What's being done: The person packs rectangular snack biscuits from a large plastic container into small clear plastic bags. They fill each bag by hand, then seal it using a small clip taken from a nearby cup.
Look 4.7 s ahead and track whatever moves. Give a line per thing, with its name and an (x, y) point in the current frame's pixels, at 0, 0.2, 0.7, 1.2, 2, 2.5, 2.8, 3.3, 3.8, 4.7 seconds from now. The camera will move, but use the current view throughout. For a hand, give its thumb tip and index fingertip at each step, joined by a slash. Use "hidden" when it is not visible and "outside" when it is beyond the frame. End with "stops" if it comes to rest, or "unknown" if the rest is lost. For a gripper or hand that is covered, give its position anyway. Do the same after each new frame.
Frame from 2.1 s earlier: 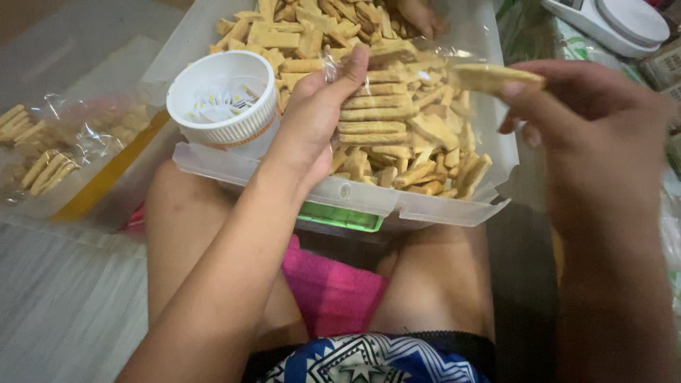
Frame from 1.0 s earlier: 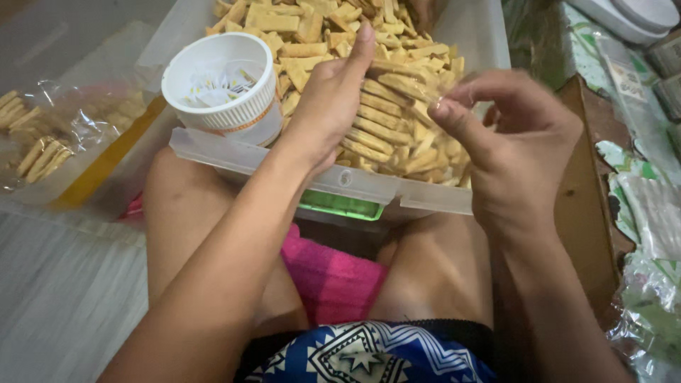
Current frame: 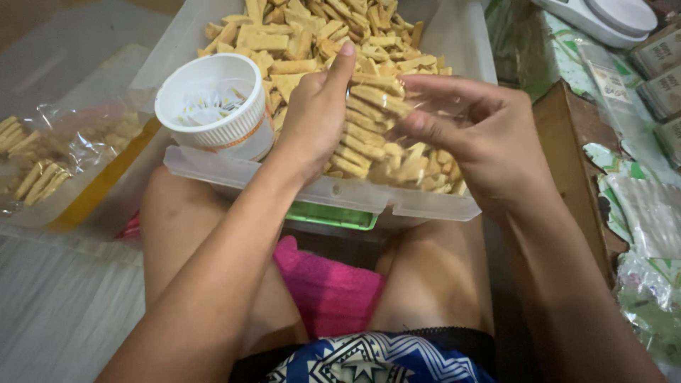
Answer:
clear bag of stacked biscuits: (372, 128) (373, 133) (372, 133) (372, 131) (366, 125) (377, 133) (379, 138) (381, 139) (371, 130) (383, 112)
rectangular biscuit: (381, 100) (392, 106) (379, 119) (376, 115) (366, 99) (375, 102) (382, 116) (393, 121) (519, 69) (491, 98)
left hand: (347, 49)/(373, 91) (355, 54)/(384, 82) (335, 51)/(351, 89) (334, 50)/(349, 84) (321, 49)/(348, 80) (330, 54)/(350, 94) (334, 57)/(352, 97) (334, 54)/(353, 106) (315, 51)/(344, 100) (365, 77)/(373, 83)
right hand: (409, 122)/(408, 86) (417, 125)/(416, 85) (384, 143)/(378, 91) (383, 138)/(382, 93) (416, 122)/(433, 122) (391, 131)/(413, 128) (388, 131)/(420, 127) (390, 129)/(404, 121) (538, 83)/(527, 63) (490, 122)/(496, 100)

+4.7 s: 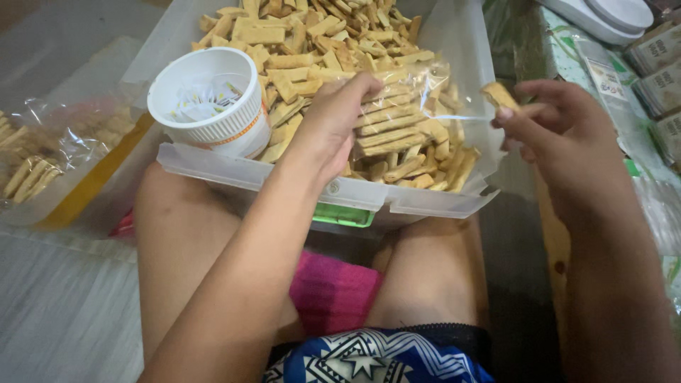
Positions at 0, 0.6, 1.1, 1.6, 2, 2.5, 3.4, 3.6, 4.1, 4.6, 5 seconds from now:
clear bag of stacked biscuits: (394, 112) (407, 107) (415, 111) (420, 118) (421, 126) (419, 119) (407, 112) (410, 109) (408, 94) (405, 113) (389, 100)
left hand: (377, 76)/(384, 83) (394, 71)/(401, 80) (403, 76)/(407, 84) (410, 80)/(420, 88) (418, 83)/(423, 91) (418, 80)/(426, 88) (397, 74)/(407, 80) (394, 79)/(403, 85) (406, 61)/(411, 65) (385, 74)/(397, 78) (368, 58)/(378, 62)
right hand: (501, 125)/(506, 102) (513, 87)/(494, 77) (473, 101)/(464, 81) (455, 98)/(468, 70) (462, 99)/(471, 86) (457, 103)/(476, 93) (574, 65)/(590, 49) (622, 40)/(631, 33) (487, 80)/(494, 74) (469, 85)/(479, 83) (445, 147)/(453, 130)

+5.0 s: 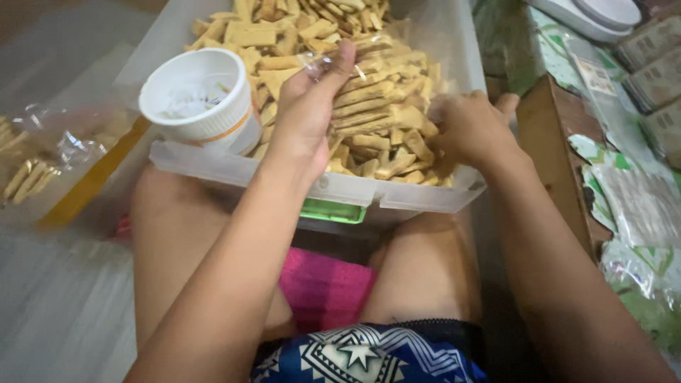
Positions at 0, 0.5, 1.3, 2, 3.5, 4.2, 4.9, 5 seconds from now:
clear bag of stacked biscuits: (367, 94) (366, 89) (376, 98) (359, 88) (352, 118) (357, 118) (360, 113) (359, 112)
rectangular biscuit: hidden (495, 34) (422, 67) hidden hidden hidden hidden hidden
rectangular biscuit: hidden hidden hidden hidden (368, 93) (353, 89) (361, 84) (357, 83)
left hand: (343, 51)/(355, 56) (339, 46)/(360, 56) (349, 51)/(371, 63) (328, 42)/(345, 55) (301, 36)/(332, 86) (292, 35)/(328, 103) (320, 34)/(341, 75) (319, 36)/(341, 73)
right hand: (428, 140)/(435, 122) (514, 57)/(508, 43) (449, 87)/(464, 74) (420, 158)/(433, 146) (400, 106)/(402, 89) (380, 98)/(384, 88) (366, 128)/(374, 108) (368, 126)/(377, 108)

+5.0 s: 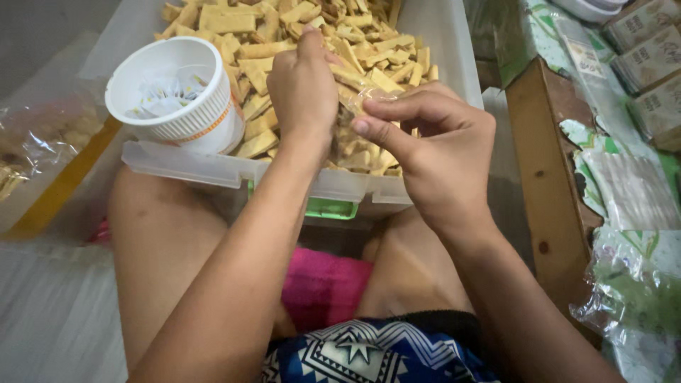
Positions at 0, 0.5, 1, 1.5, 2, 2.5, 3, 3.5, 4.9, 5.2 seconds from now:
clear bag of stacked biscuits: (353, 112) (360, 119) (364, 120) (372, 121) (379, 114) (372, 112) (366, 101) (392, 58) (400, 68) (355, 114)
rectangular biscuit: (351, 83) (360, 86) (365, 91) hidden hidden hidden hidden hidden hidden hidden
small white and yellow paper label: hidden hidden hidden hidden hidden hidden hidden hidden (181, 101) (183, 78)
left hand: (310, 33)/(333, 71) (325, 37)/(342, 76) (331, 38)/(345, 79) (331, 35)/(340, 85) (384, 72)/(384, 80) (378, 69)/(364, 72) (375, 90)/(350, 68) (340, 93)/(343, 78) (361, 75)/(335, 53) (352, 92)/(341, 67)
right hand: (363, 127)/(372, 109) (371, 126)/(380, 78) (366, 121)/(374, 112) (389, 116)/(397, 108) (418, 102)/(415, 91) (405, 125)/(399, 102) outside (203, 76)/(176, 64) (194, 113)/(172, 90) (174, 77)/(163, 65)

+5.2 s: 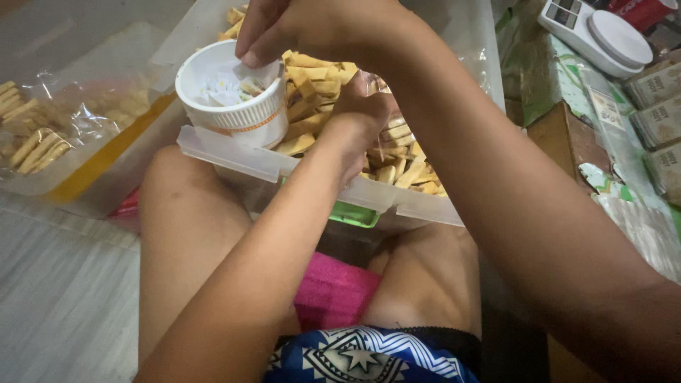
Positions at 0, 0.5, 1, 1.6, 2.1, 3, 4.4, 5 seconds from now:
clear bag of stacked biscuits: (396, 122) (398, 128) (399, 128) (438, 101) (438, 101) (421, 103) (432, 102) hidden
small white and yellow paper label: (259, 66) (270, 35) (261, 40) (248, 46) (251, 53) (555, 23) (443, 77) hidden
left hand: (399, 101)/(388, 78) (399, 98)/(397, 95) (398, 85)/(381, 78) (399, 101)/(396, 89) (403, 103)/(401, 94) (428, 96)/(407, 76) (435, 84)/(423, 61) (449, 87)/(448, 49)
right hand: (253, 64)/(244, 52) (258, 68)/(256, 55) outside (254, 47)/(255, 28) (259, 54)/(251, 39) (554, 11)/outside (520, 73)/(489, 76) (583, 66)/(568, 55)

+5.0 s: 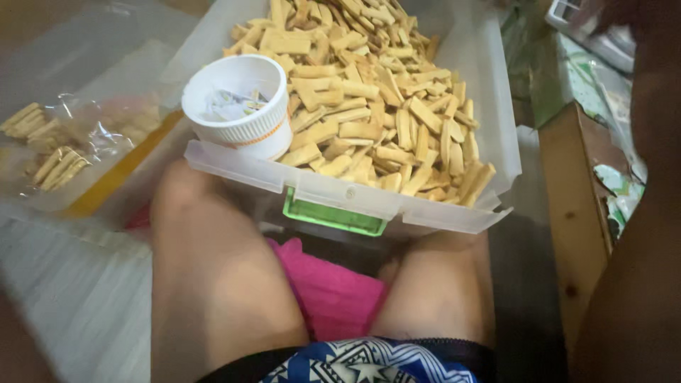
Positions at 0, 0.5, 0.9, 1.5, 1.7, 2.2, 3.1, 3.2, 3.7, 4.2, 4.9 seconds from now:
empty clear plastic bag: hidden (632, 213) (654, 194) (439, 74) (445, 61) (390, 76) (394, 93) (398, 97) (403, 121) (444, 116) (415, 53)
right hand: (573, 37)/(555, 26) (601, 144)/(609, 145) (619, 192)/(641, 202) (453, 66)/(446, 68) (458, 67)/(453, 68) (438, 110)/(453, 57) (448, 86)/(474, 52) (442, 96)/(466, 58) (443, 121)/(448, 103) (471, 81)/(468, 80) (500, 46)/(483, 31)

